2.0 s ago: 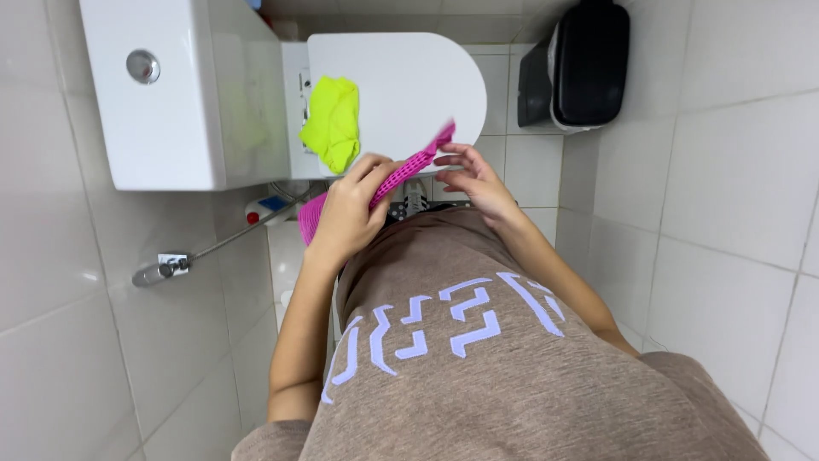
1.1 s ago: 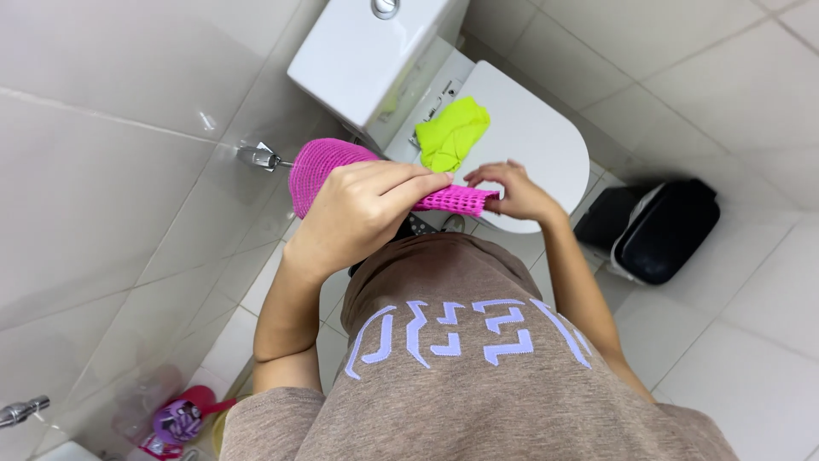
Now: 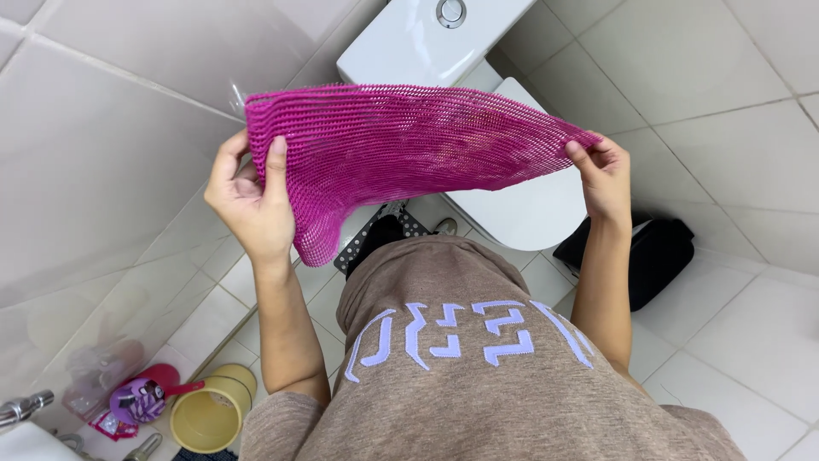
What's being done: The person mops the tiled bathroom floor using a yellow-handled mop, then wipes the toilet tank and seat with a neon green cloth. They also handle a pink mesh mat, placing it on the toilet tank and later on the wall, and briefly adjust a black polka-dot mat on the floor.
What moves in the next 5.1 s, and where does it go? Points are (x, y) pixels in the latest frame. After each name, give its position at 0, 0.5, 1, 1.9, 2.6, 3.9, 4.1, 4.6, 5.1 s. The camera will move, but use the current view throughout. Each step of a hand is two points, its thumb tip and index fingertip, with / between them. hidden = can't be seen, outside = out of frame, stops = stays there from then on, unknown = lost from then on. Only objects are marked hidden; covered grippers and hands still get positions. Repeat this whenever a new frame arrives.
pink mesh mat: (403, 143) (495, 94) (593, 187) (580, 212) (567, 195) (529, 190) (533, 193) (526, 186) (538, 210)
left hand: (278, 139)/(264, 125) (350, 138)/(322, 97) (553, 170)/(544, 117) (562, 197)/(589, 175) (558, 165)/(587, 146) (529, 182)/(535, 177) (528, 175)/(534, 170) (521, 162)/(527, 149) (529, 199)/(527, 186)
right hand: (566, 145)/(565, 138) (671, 56)/(669, 60) (583, 152)/(586, 142) (586, 201)/(616, 189) (584, 208)/(602, 214) (548, 184)/(558, 178) (552, 180)/(570, 165) (532, 182)/(548, 167) (544, 210)/(548, 197)

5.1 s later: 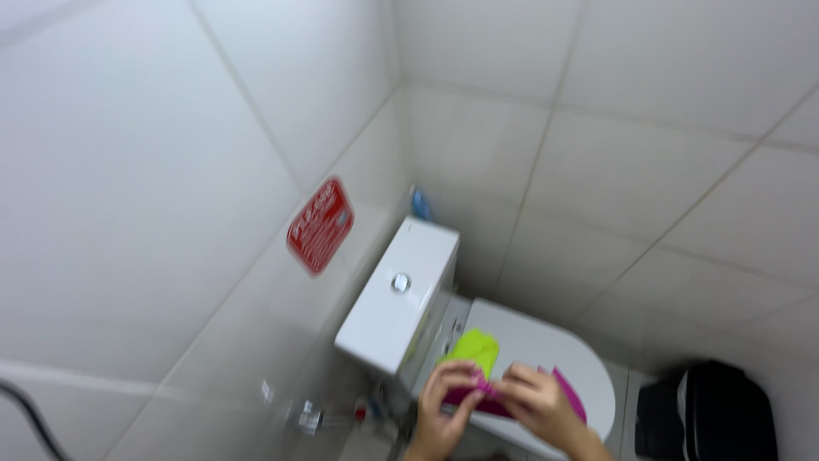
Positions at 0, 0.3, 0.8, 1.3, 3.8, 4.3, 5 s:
pink mesh mat: (493, 400) (469, 408) (429, 405) (436, 418) (394, 283) (400, 277) (402, 284)
left hand: (481, 393)/(472, 383) (463, 406)/(462, 389) (426, 409)/(404, 405) (426, 428)/(422, 417) (338, 320)/(328, 315) (387, 336)/(349, 305) (382, 331)/(352, 307)
right hand: (502, 398)/(494, 386) (482, 403)/(475, 393) (453, 400)/(443, 390) (450, 413)/(441, 401) (394, 250)/(408, 236) (410, 270)/(425, 245) (383, 254)/(386, 242)

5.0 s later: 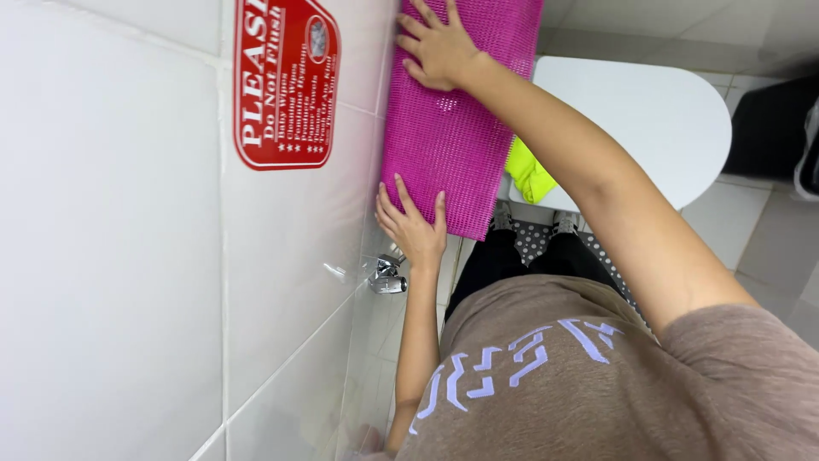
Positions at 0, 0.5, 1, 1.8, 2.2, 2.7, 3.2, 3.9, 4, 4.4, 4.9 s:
pink mesh mat: (450, 115) (449, 111) (454, 93) (438, 85) stops
neon green cloth: (530, 170) (530, 170) (530, 170) (640, 170) (562, 178) (716, 172) (568, 155) (666, 216) (637, 228) (759, 320) outside
left hand: (442, 193)/(393, 174) (457, 194)/(410, 169) (484, 201)/(443, 163) (486, 206)/(445, 168) (485, 205)/(445, 169) (487, 202)/(448, 166) (488, 204)/(449, 170) (471, 212)/(434, 177) (471, 210)/(442, 179) (704, 302)/(719, 250) outside

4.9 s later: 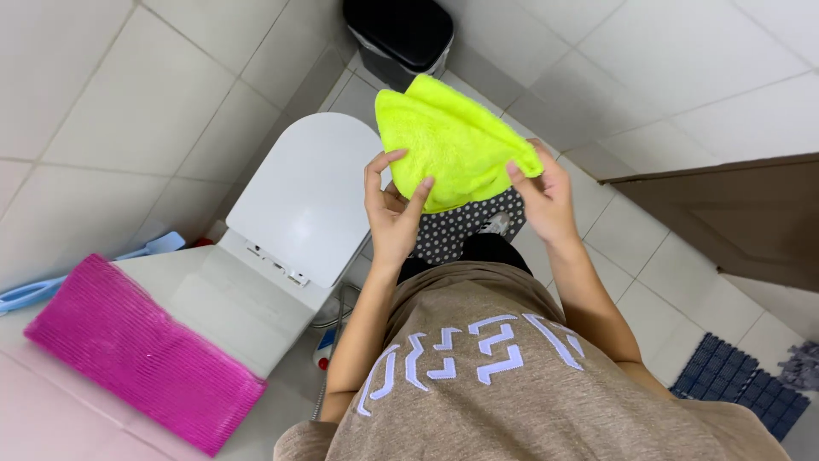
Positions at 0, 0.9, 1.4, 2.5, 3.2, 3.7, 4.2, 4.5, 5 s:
neon green cloth: (450, 145) (766, 170) (789, 148) (678, 74) (737, 89) (752, 48) outside (775, 157) (800, 395)
left hand: (433, 183)/(406, 150) (699, 180)/(687, 154) (709, 128)/(705, 117) (733, 116)/(731, 110) outside (785, 66)/(809, 51) (713, 99)/(747, 76) (675, 153)/(707, 141) (750, 250)/(782, 254)
right hand: (505, 171)/(503, 153) outside outside (710, 135)/(746, 124) outside (724, 108)/(770, 92) (752, 112)/(758, 105) (779, 185)/(785, 176) outside

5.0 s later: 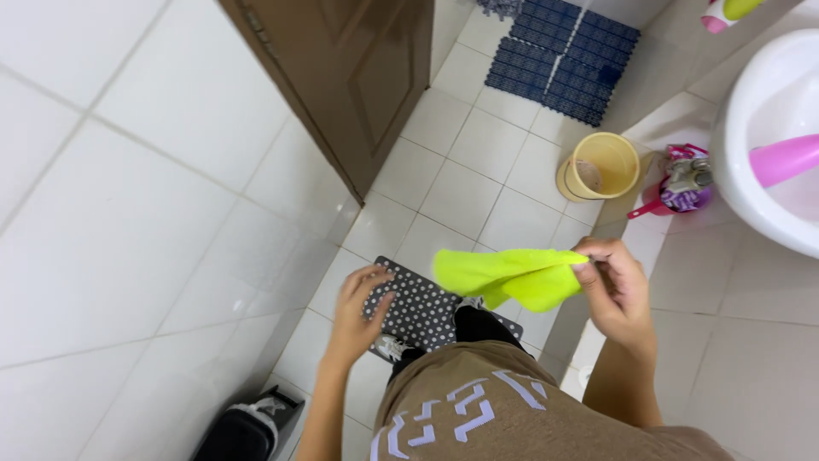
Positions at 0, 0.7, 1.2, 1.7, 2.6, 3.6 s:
neon green cloth: (514, 277) (643, 240) (674, 130) outside outside outside
left hand: (392, 300)/(392, 275) (562, 229)/(571, 209) (557, 112)/(565, 103) (593, 3)/outside outside outside
right hand: (572, 266)/(571, 259) (724, 233)/(730, 231) (781, 132)/(782, 134) outside outside outside

